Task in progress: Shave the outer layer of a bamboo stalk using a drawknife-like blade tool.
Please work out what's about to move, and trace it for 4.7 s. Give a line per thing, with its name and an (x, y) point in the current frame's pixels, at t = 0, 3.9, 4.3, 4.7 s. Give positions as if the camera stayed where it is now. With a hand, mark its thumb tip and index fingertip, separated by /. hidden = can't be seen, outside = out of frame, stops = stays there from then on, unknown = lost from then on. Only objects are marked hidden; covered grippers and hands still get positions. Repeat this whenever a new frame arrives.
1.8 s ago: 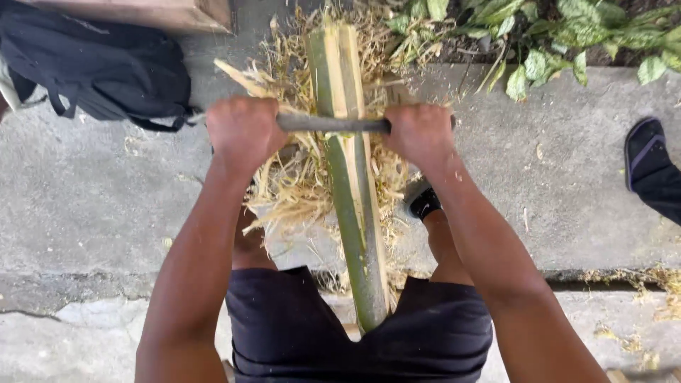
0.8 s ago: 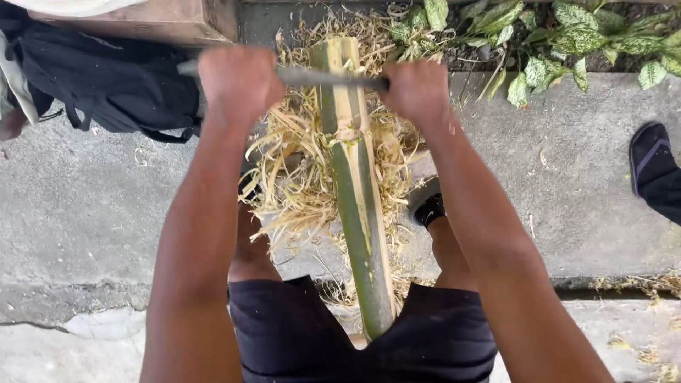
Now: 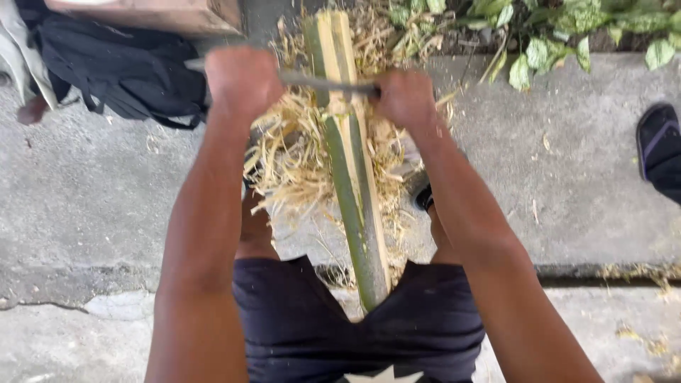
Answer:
long metal blade with handle: (317, 82) hidden (345, 42) (351, 95)

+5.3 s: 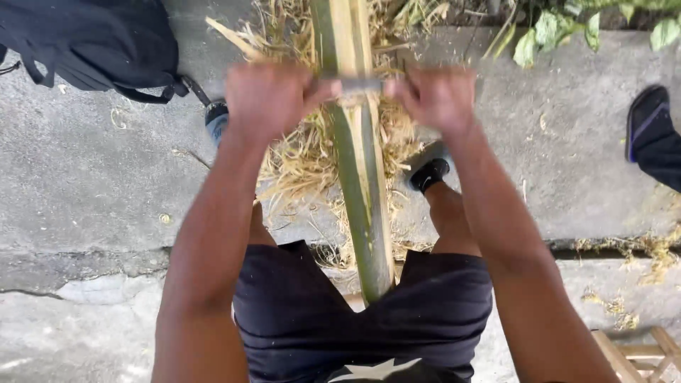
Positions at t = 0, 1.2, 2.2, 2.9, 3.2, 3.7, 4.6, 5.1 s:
long metal blade with handle: (349, 85) (324, 42) (321, 19) (330, 10) (338, 59) (331, 8) (342, 76) (340, 58)
left hand: (336, 106)/(290, 116) (312, 55)/(268, 51) (315, 23)/(280, 9) (318, 15)/(269, 9) (335, 67)/(277, 72) (319, 15)/(281, 7) (330, 87)/(281, 95) (330, 67)/(280, 65)
right hand: (389, 102)/(408, 110) (371, 54)/(392, 43) (371, 27)/(402, 37) (380, 16)/(401, 24) (386, 66)/(412, 74) (373, 18)/(406, 31) (382, 78)/(409, 84) (385, 67)/(409, 73)

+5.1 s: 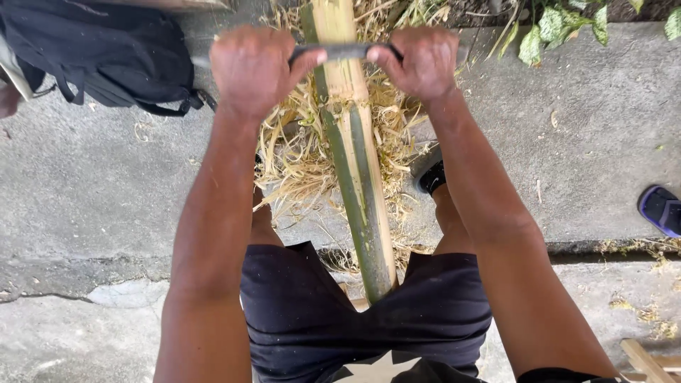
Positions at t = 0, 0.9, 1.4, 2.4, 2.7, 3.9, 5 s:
long metal blade with handle: (334, 51) (339, 16) (360, 94) (319, 73) (315, 50) outside (317, 4)
right hand: (379, 56)/(404, 62) (384, 27)/(410, 41) (395, 93)/(420, 97) (370, 54)/(391, 71) (372, 37)/(387, 55) outside (380, 10)/(384, 10)

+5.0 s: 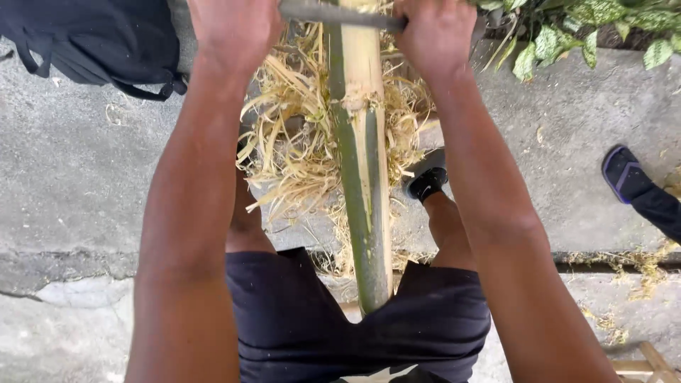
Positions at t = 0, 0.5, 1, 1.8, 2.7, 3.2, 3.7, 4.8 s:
long metal blade with handle: (332, 15) (334, 24) outside (340, 32) (331, 93) (341, 2) outside (323, 36)
left hand: (264, 4)/(266, 11) (269, 40)/(266, 49) outside/(258, 4) (268, 15)/(267, 23) (262, 81)/(260, 89) outside outside outside/(259, 7)
right hand: (395, 27)/(399, 29) (416, 24)/(413, 37) unknown

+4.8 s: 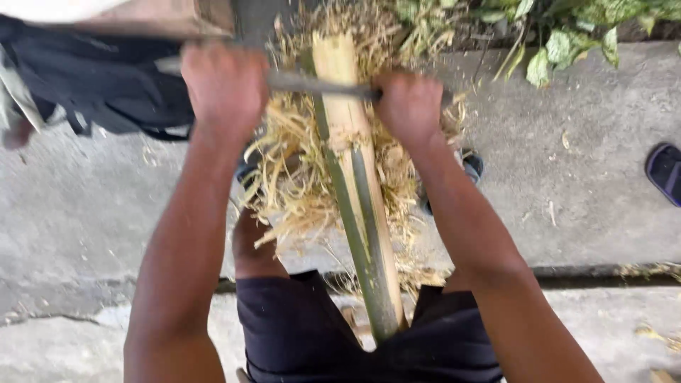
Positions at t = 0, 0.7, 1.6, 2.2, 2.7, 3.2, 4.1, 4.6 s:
long metal blade with handle: (311, 85) (312, 36) (314, 40) (328, 121) (311, 48) (321, 101) (302, 77) (307, 41)
right hand: (380, 70)/(381, 77) (382, 49)/(384, 56) (378, 39)/(393, 53) (391, 92)/(394, 110) (379, 56)/(379, 56) (384, 90)/(386, 93) (373, 64)/(375, 70) (373, 42)/(381, 51)

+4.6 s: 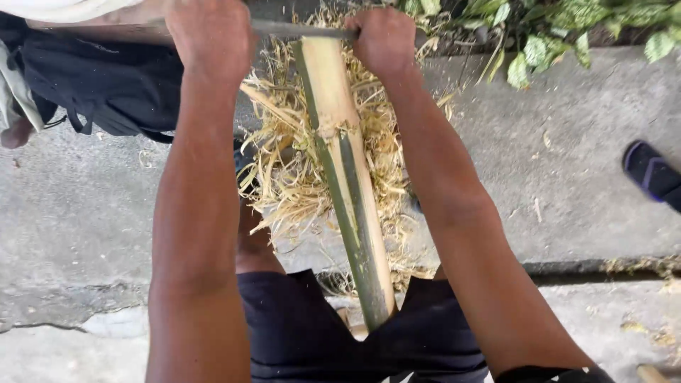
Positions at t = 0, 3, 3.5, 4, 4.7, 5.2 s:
long metal blade with handle: (292, 29) hidden (333, 130) (322, 71) (337, 128) (349, 213)

